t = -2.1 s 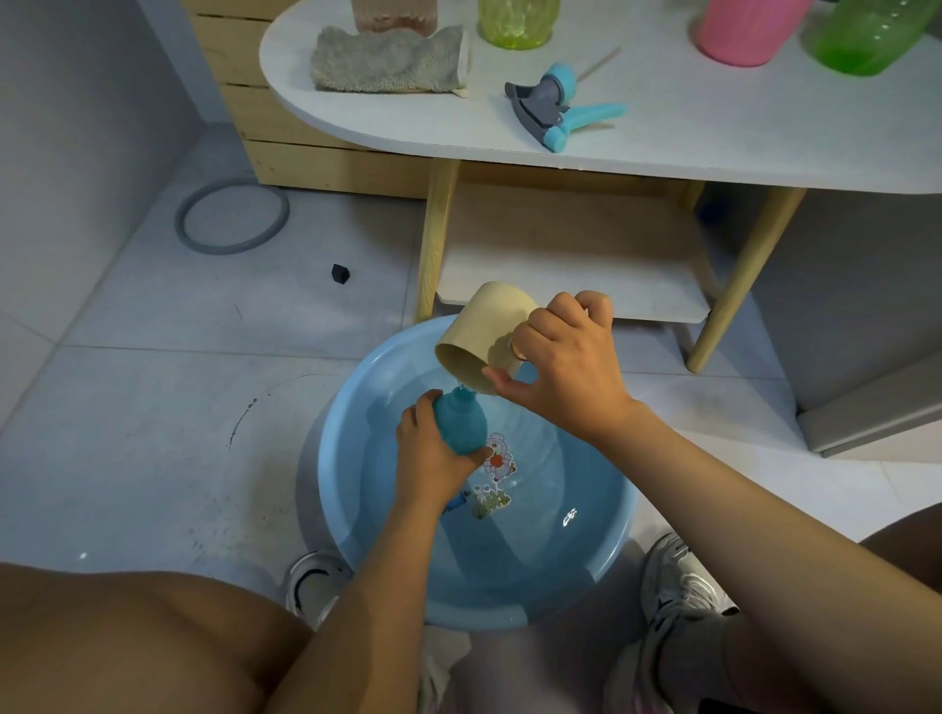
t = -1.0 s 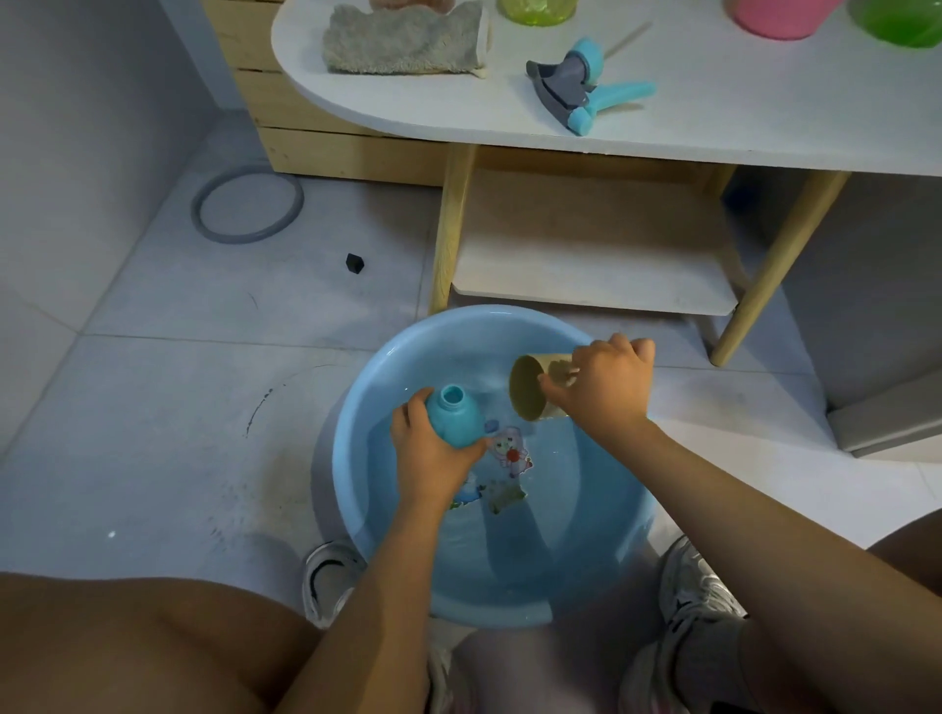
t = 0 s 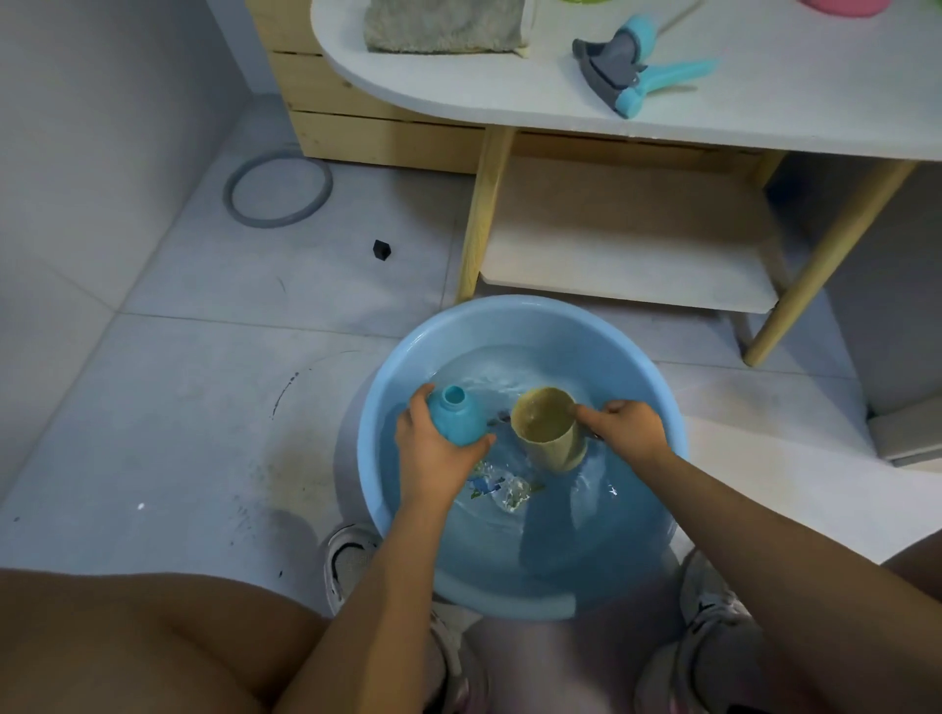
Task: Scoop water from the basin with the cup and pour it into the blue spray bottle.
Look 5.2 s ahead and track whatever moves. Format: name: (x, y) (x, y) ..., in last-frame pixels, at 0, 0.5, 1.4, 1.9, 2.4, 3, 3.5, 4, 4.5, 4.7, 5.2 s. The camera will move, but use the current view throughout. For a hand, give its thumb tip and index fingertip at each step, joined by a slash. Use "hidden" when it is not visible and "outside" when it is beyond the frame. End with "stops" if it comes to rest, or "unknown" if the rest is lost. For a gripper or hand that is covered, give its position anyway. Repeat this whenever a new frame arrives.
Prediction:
beige cup with ring handle: (549, 428) (561, 370) (555, 356) (556, 350) (555, 345) (550, 335) (544, 331) (540, 326) (533, 328) (529, 325) (567, 333)
blue spray bottle: (459, 418) (486, 410) (495, 410) (495, 412) (498, 413) (498, 413) (498, 414) (501, 414) (501, 414) (501, 415) (497, 409)
left hand: (497, 438)/(437, 384) (521, 434)/(467, 374) (530, 436)/(476, 374) (531, 437)/(476, 376) (531, 437)/(476, 376) (531, 437)/(478, 377) (535, 438)/(479, 378) (538, 441)/(482, 382) (543, 439)/(486, 386) (542, 439)/(486, 388) (536, 432)/(482, 380)
right hand: (572, 406)/(607, 430) (582, 340)/(641, 364) (568, 336)/(618, 349) (567, 331)/(616, 344) (562, 326)/(605, 339) (555, 324)/(600, 329) (547, 328)/(598, 334) (541, 335)/(590, 332) (541, 340)/(580, 341) (538, 342)/(577, 343) (582, 305)/(640, 337)

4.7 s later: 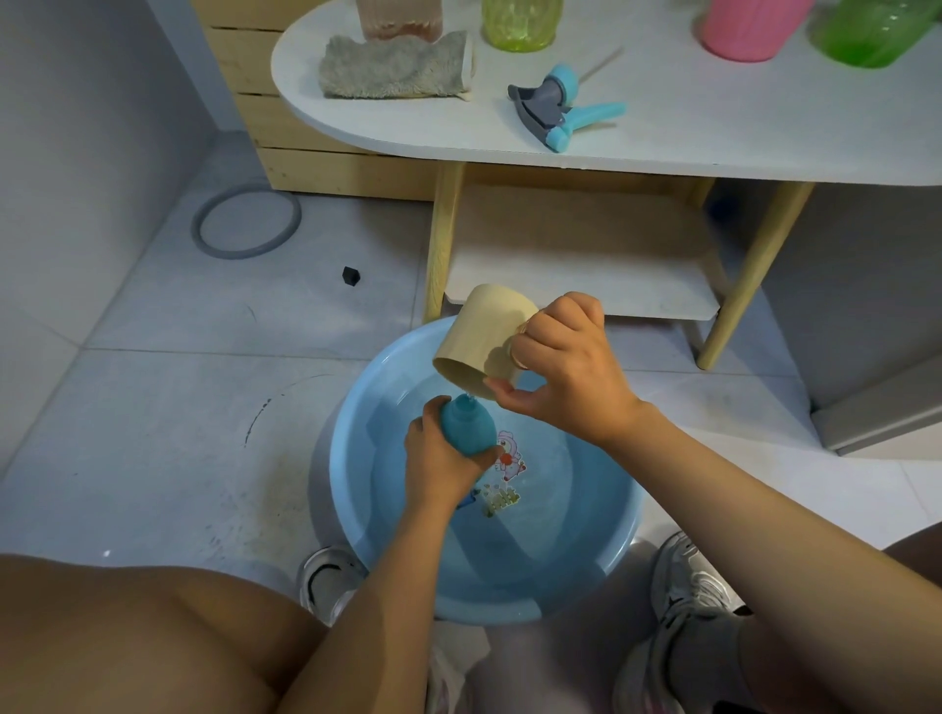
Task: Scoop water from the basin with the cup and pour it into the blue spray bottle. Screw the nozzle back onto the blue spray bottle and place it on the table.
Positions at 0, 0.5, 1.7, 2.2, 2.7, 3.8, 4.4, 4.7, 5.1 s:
beige cup with ring handle: (483, 339) (520, 344) (521, 426) (513, 370) (506, 368) (511, 360) (543, 408) (533, 395) (565, 367)
blue spray bottle: (468, 427) (464, 421) (445, 438) (463, 433) (466, 432) (466, 433) (455, 436) (456, 431) (461, 365)
left hand: (508, 447)/(453, 402) (502, 440)/(448, 395) (475, 458)/(428, 410) (496, 452)/(446, 403) (500, 452)/(448, 399) (500, 451)/(448, 403) (490, 458)/(441, 411) (495, 452)/(442, 408) (501, 390)/(444, 331)
right hand: (492, 354)/(527, 353) (532, 318)/(585, 345) (532, 398)/(567, 418) (527, 354)/(581, 369) (508, 355)/(549, 361) (511, 354)/(550, 355) (552, 456)/(555, 436) (537, 439)/(545, 423) (582, 315)/(615, 360)

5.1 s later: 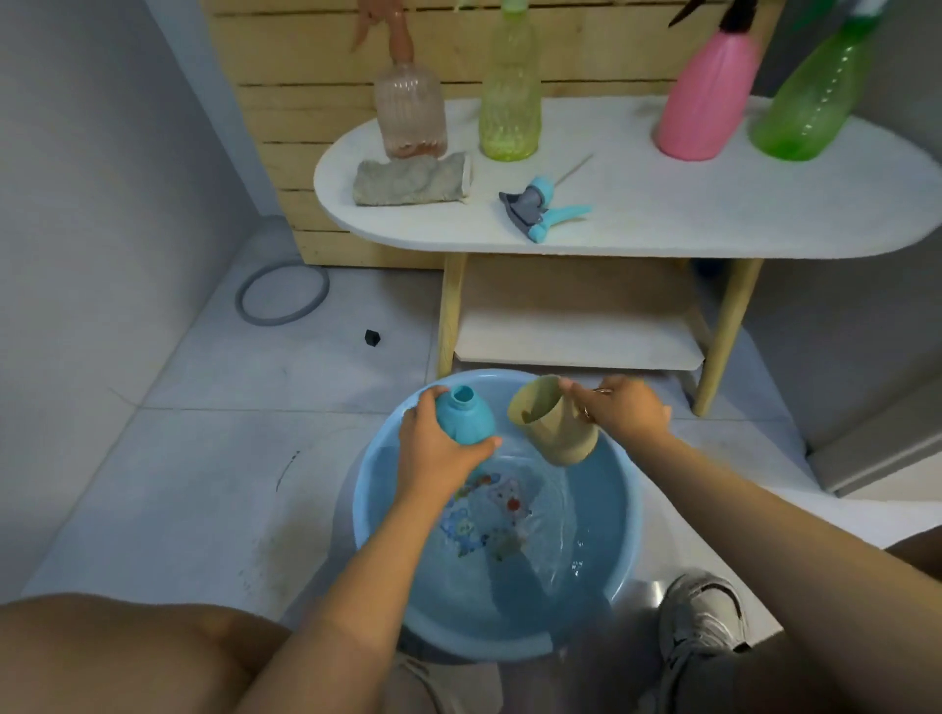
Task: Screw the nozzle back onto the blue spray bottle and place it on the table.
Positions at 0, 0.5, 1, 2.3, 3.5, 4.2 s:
beige cup with ring handle: (553, 420) (615, 202) (678, 138) outside stops
blue spray bottle: (465, 420) (483, 252) (518, 167) (488, 165) (515, 164) (513, 169)
grey and blue spray nozzle: (533, 209) (533, 209) (533, 209) outside (529, 53) (534, 70)
left hand: (500, 440)/(451, 391) (529, 246)/(472, 191) (562, 161)/(510, 105) (529, 161)/(481, 116) (546, 156)/(514, 112) (541, 155)/(509, 104)
right hand: (566, 375)/(596, 412) (688, 174)/(703, 215) (739, 149)/(706, 187) outside/(580, 2) (516, 73)/(527, 60) (495, 88)/(521, 83)

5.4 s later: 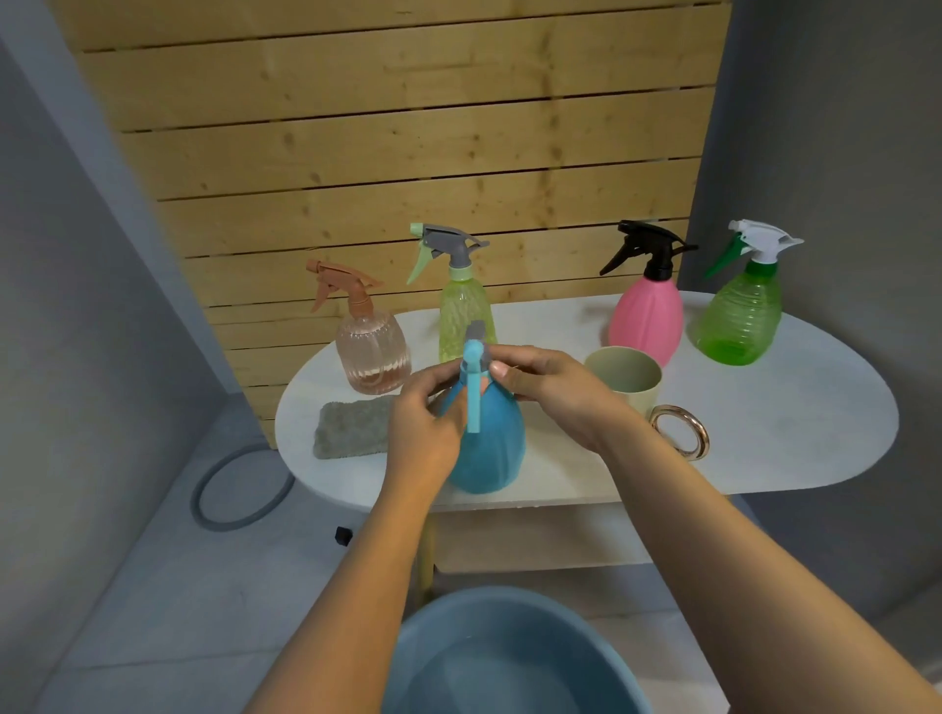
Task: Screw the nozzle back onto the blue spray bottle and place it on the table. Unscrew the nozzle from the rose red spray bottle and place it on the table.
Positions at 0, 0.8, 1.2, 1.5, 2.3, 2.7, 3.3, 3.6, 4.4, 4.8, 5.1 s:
blue spray bottle: (486, 434) (479, 432) (473, 433) (477, 432) (481, 434) (482, 435) (485, 437) (487, 436) (559, 330) stops
grey and blue spray nozzle: (474, 358) (476, 333) (481, 344) (479, 345) (486, 346) (473, 354) (466, 355) (467, 356) (547, 246) (551, 254) (550, 257)
left hand: (481, 377)/(473, 365) (502, 428)/(460, 369) (493, 427)/(463, 371) (496, 426)/(465, 371) (503, 430)/(472, 375) (501, 431)/(469, 375) (503, 434)/(477, 385) (532, 454)/(476, 395) (562, 330)/(550, 292) (558, 333)/(529, 292) (550, 330)/(530, 311)
right hand: (487, 365)/(468, 352) (463, 378)/(463, 356) (457, 385)/(466, 363) (475, 380)/(473, 366) (489, 373)/(478, 367) (479, 376)/(470, 367) (469, 379)/(454, 354) (477, 384)/(474, 358) (578, 296)/(573, 276) (587, 304)/(577, 300) (638, 307)/(673, 302)

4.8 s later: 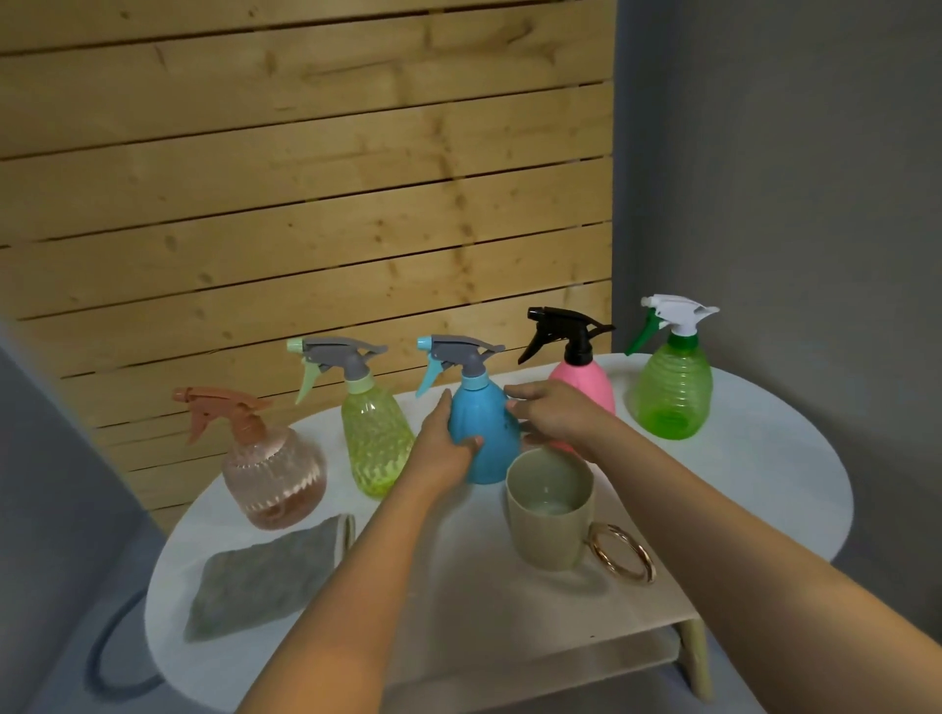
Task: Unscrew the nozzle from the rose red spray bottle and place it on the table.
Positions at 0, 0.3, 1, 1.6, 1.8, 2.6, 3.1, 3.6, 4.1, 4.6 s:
rose red spray bottle: (584, 386) (569, 402) (580, 367) outside outside (544, 681) (569, 625) (561, 641) (522, 603) (436, 620)
black spray nozzle: (567, 330) (567, 330) (583, 254) outside outside (389, 713) (258, 675) (371, 604) (406, 586) (406, 586)
left hand: (481, 434)/(447, 387) (469, 435)/(445, 416) (471, 427)/(464, 403) outside/(399, 673) outside outside (226, 683)/(245, 685) (353, 644)/(370, 645) outside/(449, 593) outside/(403, 613)
right hand: (507, 400)/(499, 392) (563, 396)/(599, 385) (565, 363)/(618, 303) outside outside outside/(452, 693) outside/(518, 611) outside/(517, 612) (482, 689)/(503, 572) (590, 551)/(591, 520)

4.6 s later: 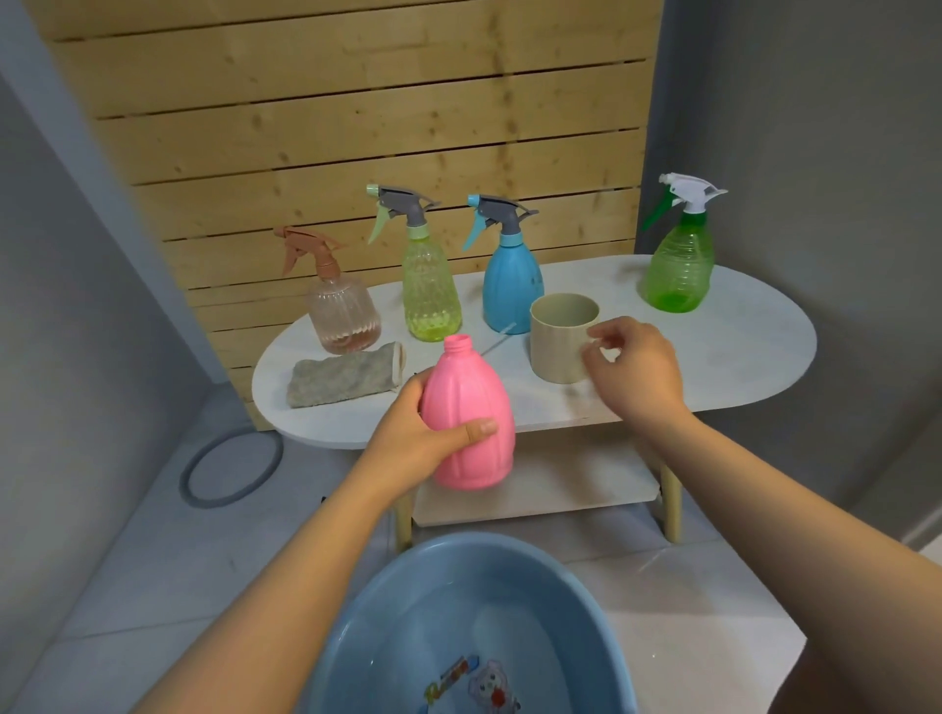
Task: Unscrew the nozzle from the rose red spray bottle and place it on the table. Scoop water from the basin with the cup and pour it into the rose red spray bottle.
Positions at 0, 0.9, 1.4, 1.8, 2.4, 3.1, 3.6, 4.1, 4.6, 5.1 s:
beige cup with ring handle: (564, 337) (524, 462) (493, 629) (498, 635) (491, 665) (490, 608) (481, 575) (473, 573) (472, 571) (470, 564)
rose red spray bottle: (467, 417) (404, 537) (409, 633) (417, 670) (410, 693) (429, 677) (450, 658) stops
left hand: (492, 421)/(451, 365) (439, 549)/(391, 481) (438, 627)/(389, 592) (449, 674)/(400, 636) (445, 699)/(383, 664) (463, 692)/(407, 637) (487, 680)/(431, 614) stops
right hand: (590, 340)/(594, 327) (574, 442)/(588, 473) (481, 591)/(530, 612) (499, 607)/(531, 634) (478, 668)/(516, 677) (504, 593)/(539, 618) (497, 564)/(536, 593) (480, 568)/(518, 573) stops

